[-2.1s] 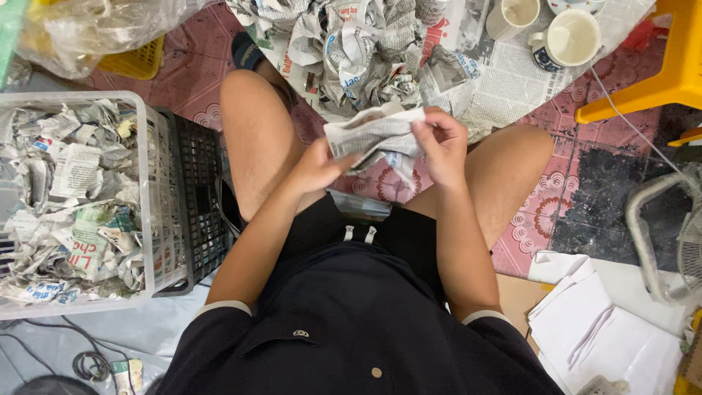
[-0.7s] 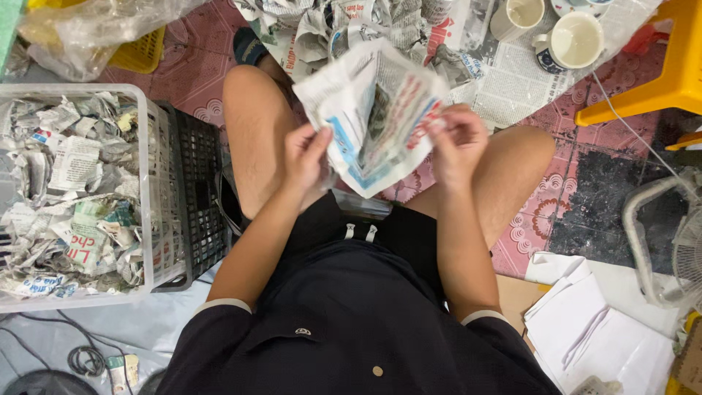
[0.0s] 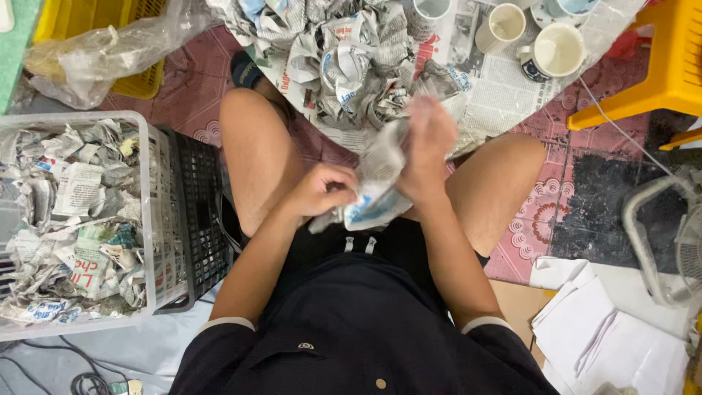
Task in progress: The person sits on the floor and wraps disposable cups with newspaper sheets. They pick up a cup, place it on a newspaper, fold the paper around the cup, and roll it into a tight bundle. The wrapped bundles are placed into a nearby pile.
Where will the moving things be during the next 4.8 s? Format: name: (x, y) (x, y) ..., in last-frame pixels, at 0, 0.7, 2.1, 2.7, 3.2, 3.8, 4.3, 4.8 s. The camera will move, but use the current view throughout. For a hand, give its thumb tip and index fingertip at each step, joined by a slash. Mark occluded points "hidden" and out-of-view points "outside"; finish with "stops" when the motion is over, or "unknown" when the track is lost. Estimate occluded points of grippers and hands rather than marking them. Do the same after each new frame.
large Saigon newspaper sheet: (375, 181) (380, 159) (309, 166) (277, 159) (239, 170) (314, 183) (348, 171) (371, 157)
left hand: (352, 197)/(353, 192) (375, 197)/(354, 170) (246, 217)/(221, 192) (202, 189)/(173, 194) (325, 173)/(316, 130) (356, 161)/(355, 122) (403, 162)/(412, 132) (414, 161)/(436, 134)
right hand: (382, 142)/(409, 104) (422, 121)/(434, 137) (417, 130)/(426, 136) (391, 135)/(398, 133) (355, 196)/(370, 149) (435, 153)/(434, 145) (489, 151)/(485, 141) (549, 53)/(553, 42)

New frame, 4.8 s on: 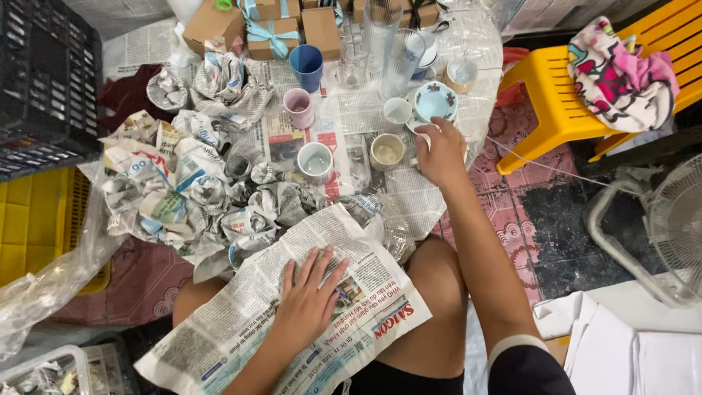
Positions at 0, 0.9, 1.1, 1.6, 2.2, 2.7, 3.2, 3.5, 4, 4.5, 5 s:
large Saigon newspaper sheet: (291, 313) (307, 300) (318, 292) (326, 277) (281, 334) (250, 345) (265, 374) (241, 389) (253, 382) outside outside
tall clear glass: (400, 64) (400, 64) (400, 64) (420, 45) (408, 77) (279, 318) (180, 364) (183, 349) (190, 346) (193, 356) (180, 354)
left hand: (337, 293)/(346, 260) (346, 281)/(350, 247) (344, 289)/(350, 258) (350, 287)/(354, 254) (350, 335)/(337, 304) (279, 382)/(250, 353) outside/(261, 392) outside (199, 389)/(176, 362) (197, 384)/(163, 357) (160, 369)/(133, 359)
right hand: (419, 139)/(417, 129) (391, 135)/(385, 113) (399, 88)/(431, 46) (404, 49)/(446, 7) (405, 110)/(460, 41) (302, 356)/(297, 251) (183, 361)/(173, 305) (187, 344)/(171, 298) (198, 339)/(177, 303) (208, 379)/(156, 340) (201, 358)/(160, 338)

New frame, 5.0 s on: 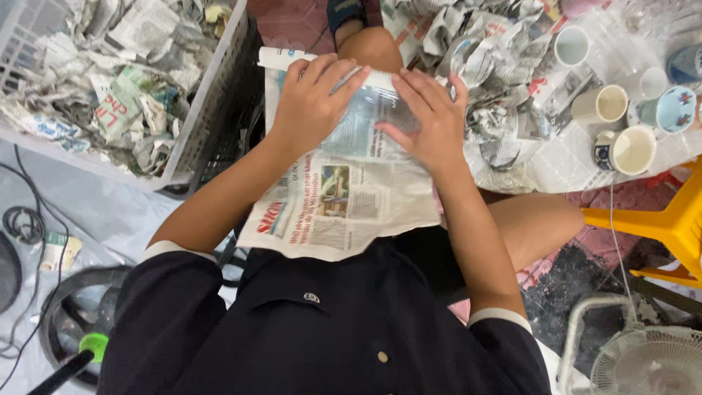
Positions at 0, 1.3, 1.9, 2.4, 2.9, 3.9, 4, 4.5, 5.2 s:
large Saigon newspaper sheet: (346, 165) (340, 176) (337, 170) (338, 170) (335, 167) (347, 154) (347, 150) (337, 142) (343, 171)
left hand: (344, 101)/(367, 69) (342, 117)/(367, 92) (337, 118)/(362, 101) (345, 139)/(357, 124) (338, 149)/(367, 95) (349, 151)/(345, 103) (347, 149)/(346, 99) (335, 142)/(343, 88) (335, 186)/(350, 151)
right hand: (377, 127)/(396, 78) (407, 135)/(425, 112) (392, 148)/(408, 101) (384, 140)/(398, 112) (373, 158)/(385, 105) (373, 156)/(373, 99) (374, 151)/(375, 101) (350, 144)/(358, 94) (358, 198)/(370, 142)

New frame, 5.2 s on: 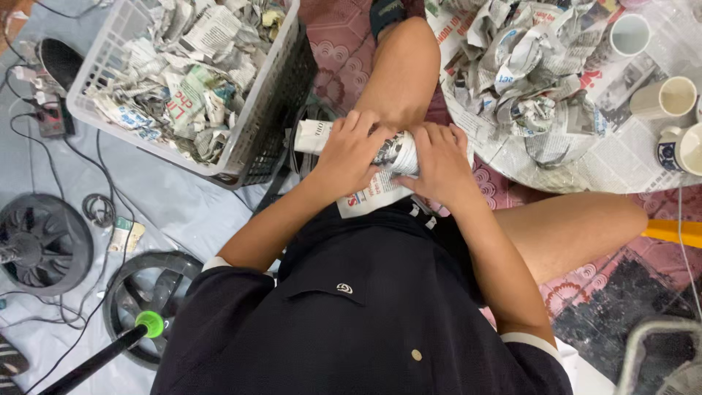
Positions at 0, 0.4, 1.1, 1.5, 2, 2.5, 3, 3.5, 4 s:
large Saigon newspaper sheet: (384, 157) (382, 175) (377, 208) (381, 216) (378, 206) (412, 155) (448, 166) (493, 161) (522, 145)
left hand: (376, 172)/(392, 136) (376, 200)/(377, 170) (364, 233)/(366, 201) (358, 241)/(357, 200) (349, 231)/(360, 188) (369, 190)/(384, 146) (400, 192)/(427, 139) (449, 167)/(459, 115) (473, 91)/(486, 84)
right hand: (398, 184)/(410, 129) (398, 207)/(399, 154) (410, 230)/(416, 183) (423, 238)/(423, 200) (424, 220)/(430, 212) (434, 217)/(445, 176) (460, 225)/(516, 149) (506, 216)/(560, 184) (501, 192)/(566, 181)

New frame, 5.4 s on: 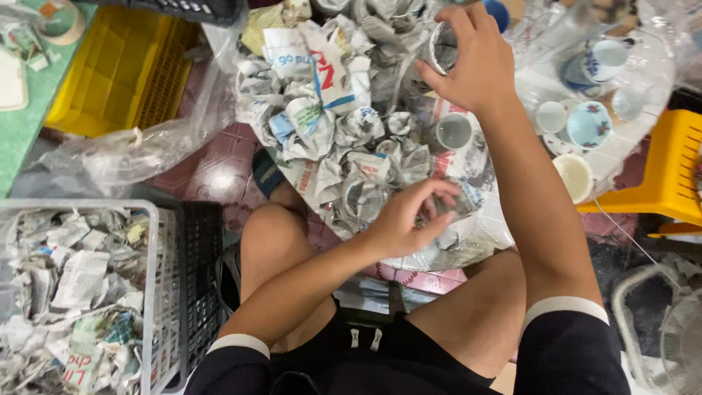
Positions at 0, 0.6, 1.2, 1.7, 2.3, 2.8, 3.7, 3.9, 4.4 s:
large Saigon newspaper sheet: (442, 53) (401, 42) (401, 63) stops
left hand: (450, 220)/(455, 191) (449, 229)/(456, 202) (440, 234)/(447, 204) (385, 226)/(419, 209) (261, 373)/(290, 354) (150, 304)/(142, 298) (131, 328)/(129, 318) (138, 319)/(132, 309) (149, 281)/(146, 279)
right hand: (424, 67)/(445, 22) (385, 64)/(392, 11) (412, 78)/(447, 34) (399, 263)/(417, 216) outside/(222, 383) outside outside outside outside

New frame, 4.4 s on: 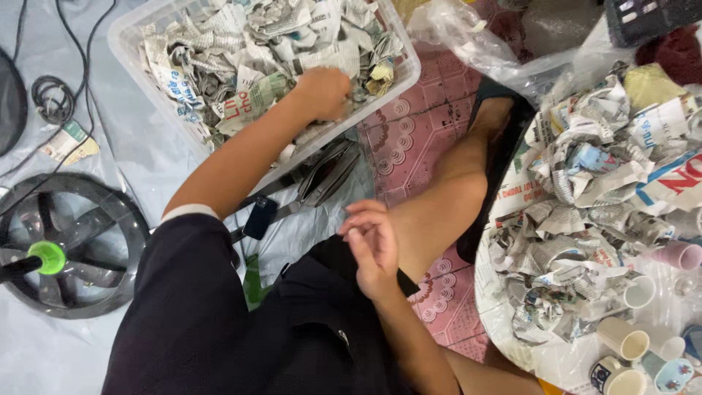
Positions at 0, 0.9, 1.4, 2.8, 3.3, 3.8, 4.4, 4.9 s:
small newspaper piece with blue print: hidden (369, 79) (403, 266) (460, 292) (468, 287) (452, 340) (432, 320) (514, 329)
left hand: (342, 104)/(340, 100) (372, 84)/(366, 78) (442, 257)/(446, 246) (478, 267)/(480, 263) (464, 252)/(468, 247) (485, 325)/(498, 323) (484, 338)/(493, 347) (483, 307)/(494, 293)
right hand: (352, 235)/(353, 223) (400, 233)/(401, 233) (418, 263)/(423, 230) (463, 311)/(469, 306) (467, 328)/(478, 320) (454, 361)/(500, 358) (459, 344)/(458, 319) (501, 361)/(525, 359)

